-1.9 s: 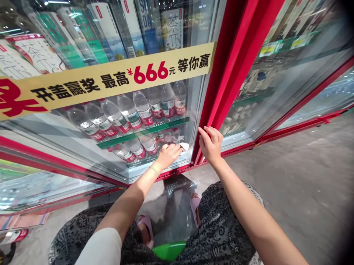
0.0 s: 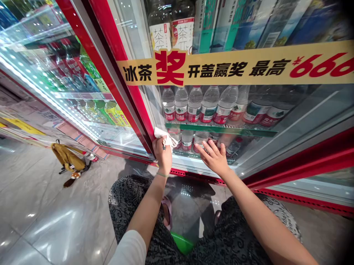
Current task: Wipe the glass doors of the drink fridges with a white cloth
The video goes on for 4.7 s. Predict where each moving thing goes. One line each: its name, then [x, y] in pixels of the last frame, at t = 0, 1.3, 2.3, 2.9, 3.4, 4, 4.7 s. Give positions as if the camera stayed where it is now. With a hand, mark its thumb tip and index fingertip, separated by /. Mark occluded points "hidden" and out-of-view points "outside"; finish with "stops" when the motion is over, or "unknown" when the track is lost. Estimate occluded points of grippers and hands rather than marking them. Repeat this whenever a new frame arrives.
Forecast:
white cloth: [165, 138] [183, 156] [210, 161] [225, 164] [222, 163] [243, 169] [252, 170]
left hand: [165, 144]/[165, 138] [182, 159]/[185, 155] [206, 164]/[211, 165] [221, 166]/[224, 169] [220, 166]/[223, 168] [239, 171]/[239, 174] [248, 171]/[247, 175]
right hand: [203, 155]/[196, 147] [213, 154]/[208, 147] [259, 166]/[260, 156] [279, 166]/[285, 152] [278, 167]/[281, 153] [323, 169]/[335, 154] [325, 169]/[338, 154]

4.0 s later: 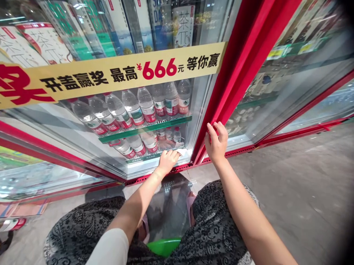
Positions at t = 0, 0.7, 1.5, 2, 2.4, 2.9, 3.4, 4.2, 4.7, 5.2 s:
white cloth: [180, 153] [186, 151] [134, 158] [115, 172] [124, 167] [129, 160] [132, 158] [84, 127] [104, 134] [113, 168]
left hand: [178, 156]/[179, 158] [183, 154]/[184, 156] [132, 164]/[134, 159] [112, 175]/[111, 169] [120, 170]/[120, 165] [125, 165]/[127, 159] [129, 162]/[133, 156] [84, 139]/[84, 127] [99, 144]/[103, 136] [112, 171]/[114, 167]
right hand: [210, 135]/[208, 124] [211, 135]/[210, 124] [169, 152]/[159, 149] [160, 155]/[152, 149] stops

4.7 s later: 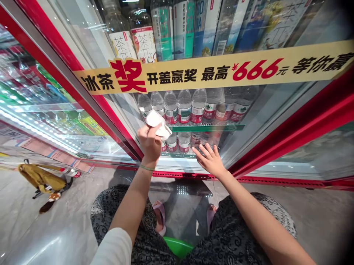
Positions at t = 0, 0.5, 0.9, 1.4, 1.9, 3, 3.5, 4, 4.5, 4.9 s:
white cloth: [159, 124] [152, 156] [153, 158] [155, 154] [161, 152] [156, 171] [154, 170] [163, 171] [175, 156] [173, 169]
left hand: [153, 133]/[156, 126] [151, 159]/[153, 156] [153, 162]/[156, 158] [151, 156]/[153, 150] [136, 149]/[142, 146] [136, 148]/[139, 149] [139, 159]/[143, 159] [144, 158]/[146, 160] [156, 161]/[159, 160] [164, 163]/[166, 163]
right hand: [198, 157]/[192, 150] [197, 157]/[192, 150] [196, 157]/[192, 150] [161, 165]/[161, 156] [164, 153]/[163, 148] [158, 169]/[155, 166] [156, 172]/[155, 172] [166, 172]/[164, 172] [173, 160]/[170, 158] [178, 169]/[175, 168]

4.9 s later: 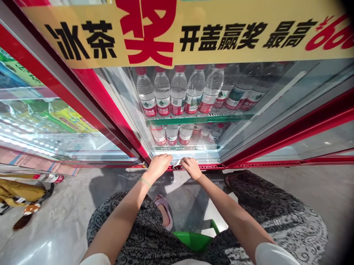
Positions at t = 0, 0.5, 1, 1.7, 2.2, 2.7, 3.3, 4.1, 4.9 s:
white cloth: [178, 163] [185, 163] [207, 144] [223, 144] [212, 162] [220, 158] [216, 155] [246, 152] [212, 151]
left hand: [169, 159]/[171, 159] [175, 159]/[175, 159] [180, 159]/[180, 159] [187, 159]/[188, 159] [189, 161]/[189, 161] [198, 162]/[199, 162] [192, 160]/[193, 160] [185, 161]/[187, 161] [184, 160]/[185, 159]
right hand: [183, 163]/[180, 163] [190, 162]/[186, 163] [207, 149]/[204, 145] [222, 148]/[220, 143] [216, 164]/[213, 160] [216, 161]/[219, 156] [218, 157]/[218, 153] [240, 154]/[243, 150] [210, 153]/[211, 150]

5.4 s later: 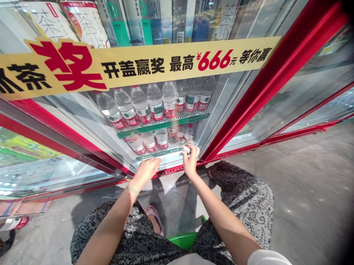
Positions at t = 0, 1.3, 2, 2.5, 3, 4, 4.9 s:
white cloth: [186, 150] [207, 143] [158, 157] [140, 162] [139, 162] [137, 161] hidden
left hand: [159, 163]/[161, 162] [146, 163]/[150, 160] [134, 161]/[138, 159] [120, 166]/[125, 163] [110, 169]/[115, 167] [119, 166]/[124, 164] [129, 163]/[133, 161]
right hand: [186, 151]/[187, 148] [202, 145]/[205, 142] [162, 160]/[161, 155] [148, 164]/[140, 161] unknown

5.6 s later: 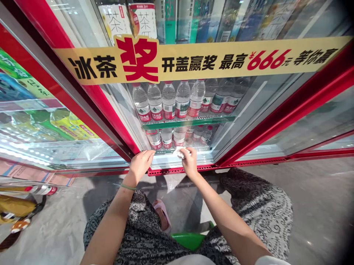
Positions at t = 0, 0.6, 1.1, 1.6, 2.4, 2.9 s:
white cloth: [179, 152] [213, 146] [223, 145] [233, 145] [230, 146] [228, 153]
left hand: [152, 154]/[155, 153] [157, 155]/[160, 153] [184, 155]/[186, 154] [187, 154]/[189, 154] [188, 154]/[190, 153] [196, 153]/[199, 152]
right hand: [186, 157]/[180, 150] [210, 151]/[212, 144] unknown

